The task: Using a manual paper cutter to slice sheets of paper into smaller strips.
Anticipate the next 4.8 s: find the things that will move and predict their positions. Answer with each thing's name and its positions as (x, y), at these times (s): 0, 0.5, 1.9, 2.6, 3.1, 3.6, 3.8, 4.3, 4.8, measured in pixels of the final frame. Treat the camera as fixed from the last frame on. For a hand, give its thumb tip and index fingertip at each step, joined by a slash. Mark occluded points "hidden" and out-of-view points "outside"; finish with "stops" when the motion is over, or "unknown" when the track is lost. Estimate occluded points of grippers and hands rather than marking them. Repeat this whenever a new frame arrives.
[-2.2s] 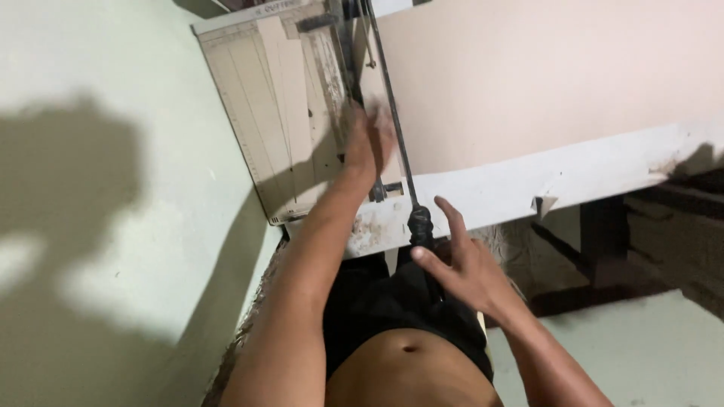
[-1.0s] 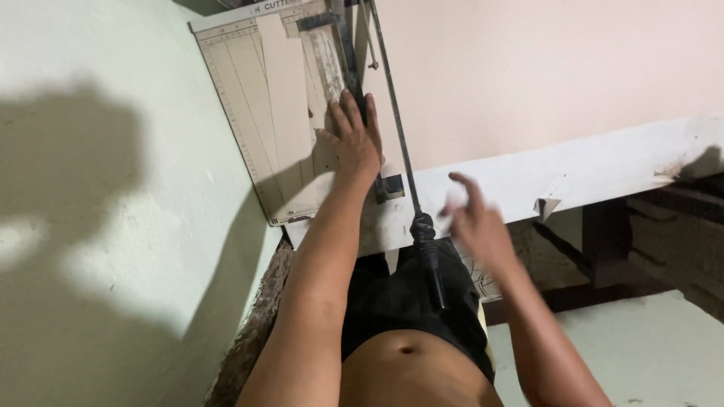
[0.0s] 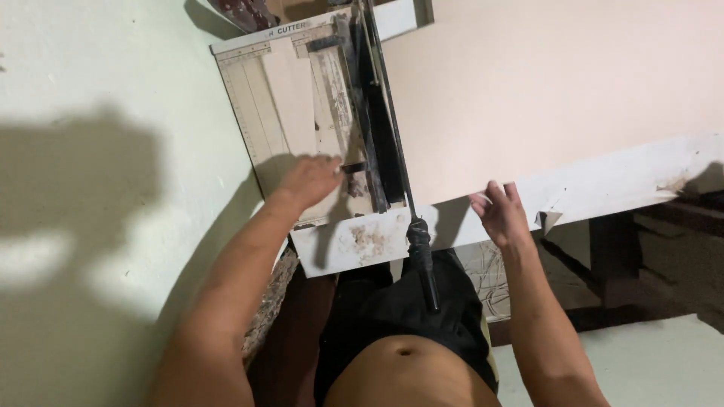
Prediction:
large beige paper sheet: (554, 90) (539, 93) (545, 96) (529, 82) (527, 93) (548, 94) (548, 94) (548, 94) (553, 85)
beige paper strip: hidden hidden (363, 105) (296, 107) (285, 118) (285, 118) (285, 118) (285, 118) hidden
beige paper strip: hidden hidden hidden hidden hidden hidden (384, 107) (382, 108) (310, 146)
left hand: (336, 181)/(336, 172) (380, 171)/(373, 112) (373, 157)/(347, 119) (304, 121)/(274, 112) (389, 158)/(367, 105) (381, 168)/(369, 111) (383, 169)/(372, 112) (383, 166)/(374, 112) (340, 202)/(341, 205)
right hand: (489, 181)/(494, 182) (444, 180)/(441, 187) (464, 183)/(471, 189) (459, 170)/(460, 174) (454, 166)/(454, 173) (396, 262)/(421, 211) (410, 243)/(419, 207) (405, 254)/(421, 210) (500, 164)/(503, 171)

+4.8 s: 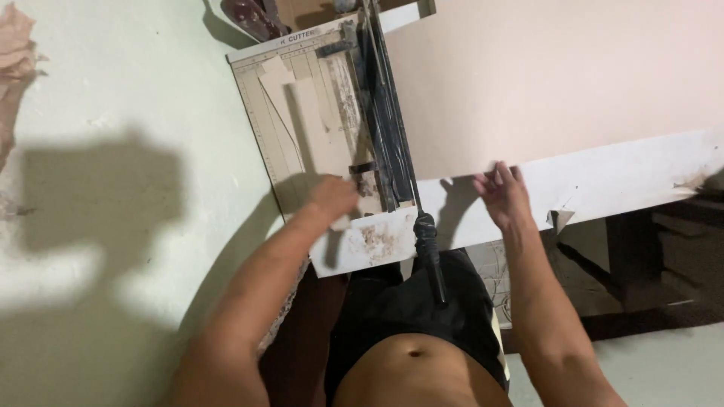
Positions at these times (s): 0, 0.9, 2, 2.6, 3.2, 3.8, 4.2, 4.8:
large beige paper sheet: (554, 81) (542, 88) (539, 102) (533, 88) (533, 88) (544, 82) (531, 94) (533, 97)
beige paper strip: (319, 147) (296, 124) hidden hidden hidden hidden hidden hidden
beige paper strip: hidden hidden hidden hidden (384, 127) (292, 123) (302, 115) (301, 122)
left hand: (348, 201)/(349, 204) (388, 172)/(379, 117) (370, 171)/(368, 136) (386, 166)/(379, 115) (406, 192)/(402, 194) (326, 143)/(267, 135) (328, 137)/(305, 110) (393, 167)/(379, 111)
right hand: (505, 162)/(509, 169) (407, 254)/(428, 209) (472, 185)/(475, 183) (412, 248)/(427, 207) (437, 235)/(436, 212) (513, 158)/(493, 176) (482, 177)/(485, 175) (457, 183)/(457, 175)

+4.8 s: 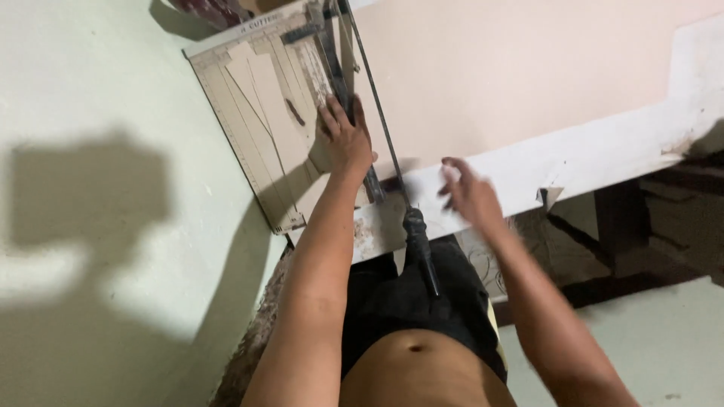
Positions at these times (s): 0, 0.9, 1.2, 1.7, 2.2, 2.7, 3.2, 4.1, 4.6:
large beige paper sheet: (515, 74) (529, 52) (502, 68) (507, 64) (507, 64) (518, 54) (538, 52) (480, 60) (480, 60)
beige paper strip: hidden (306, 134) (275, 121) (276, 118) (276, 118) hidden hidden hidden hidden
beige paper strip: hidden hidden hidden hidden (365, 97) (286, 131) (271, 113) (277, 120) (277, 120)
beige paper strip: hidden hidden hidden hidden hidden hidden hidden (363, 90) (359, 108)
left hand: (374, 157)/(354, 98) (342, 188)/(341, 194) (354, 156)/(351, 120) (372, 154)/(354, 101) (381, 145)/(382, 133) (328, 193)/(337, 183) (326, 169)/(316, 142) (375, 158)/(355, 101) (389, 180)/(382, 181)
right hand: (441, 171)/(441, 162) (484, 141)/(485, 151) (457, 161)/(461, 158) (400, 247)/(429, 187) (420, 232)/(423, 198) (395, 172)/(391, 157) (498, 148)/(504, 151) (403, 238)/(412, 200) (444, 178)/(458, 171)

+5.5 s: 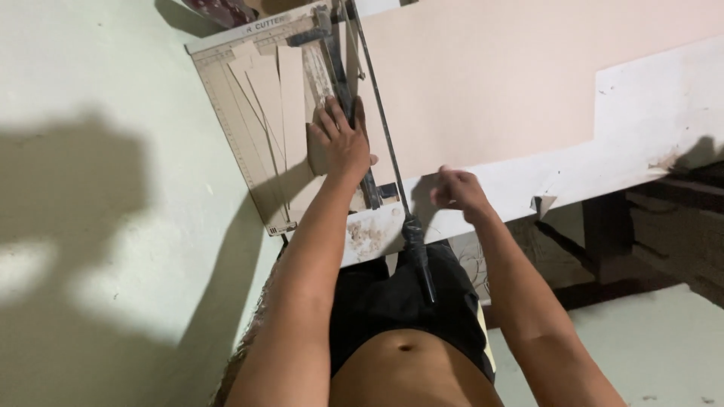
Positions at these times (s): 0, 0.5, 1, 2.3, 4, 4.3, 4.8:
paper cutter blade arm with black handle: (398, 170) (391, 156) (397, 169) stops
large beige paper sheet: (486, 79) (486, 79) (486, 79) (486, 79) hidden (566, 16) (506, 58)
beige paper strip: hidden (367, 99) (350, 116) (272, 113) hidden hidden hidden
left hand: (377, 157)/(356, 107) (372, 160)/(356, 100) (374, 190)/(367, 193) (372, 163)/(360, 101) (303, 160)/(266, 137) (313, 162)/(271, 140) (327, 162)/(296, 140)
right hand: (438, 166)/(438, 178) (405, 234)/(410, 200) (438, 225)/(431, 204) (447, 176)/(446, 186) unknown

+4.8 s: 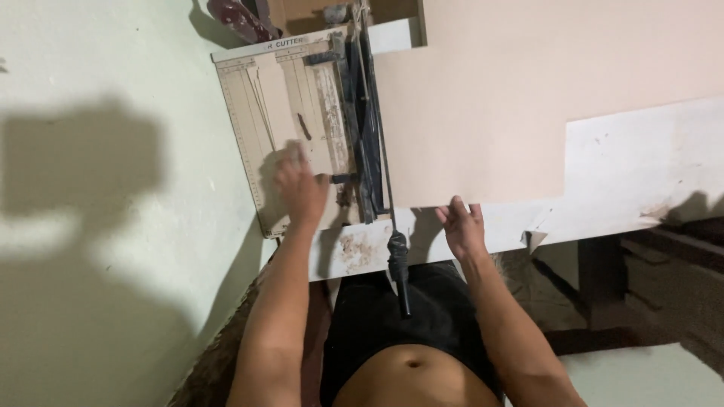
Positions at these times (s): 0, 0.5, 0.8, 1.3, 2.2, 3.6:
large beige paper sheet: (498, 96) (472, 111) (454, 115) (454, 115) (475, 101) (454, 103)
beige paper strip: hidden hidden hidden (367, 126) (307, 146) (272, 134)
left hand: (323, 173)/(297, 149) (373, 176)/(363, 127) (361, 175)/(358, 124) (364, 174)/(360, 125) (328, 202)/(327, 209) (360, 181)/(360, 128)
right hand: (455, 197)/(461, 200) (438, 188)/(442, 188) (413, 205)/(419, 205) (384, 260)/(400, 225) (463, 182)/(474, 193) (391, 262)/(402, 225)

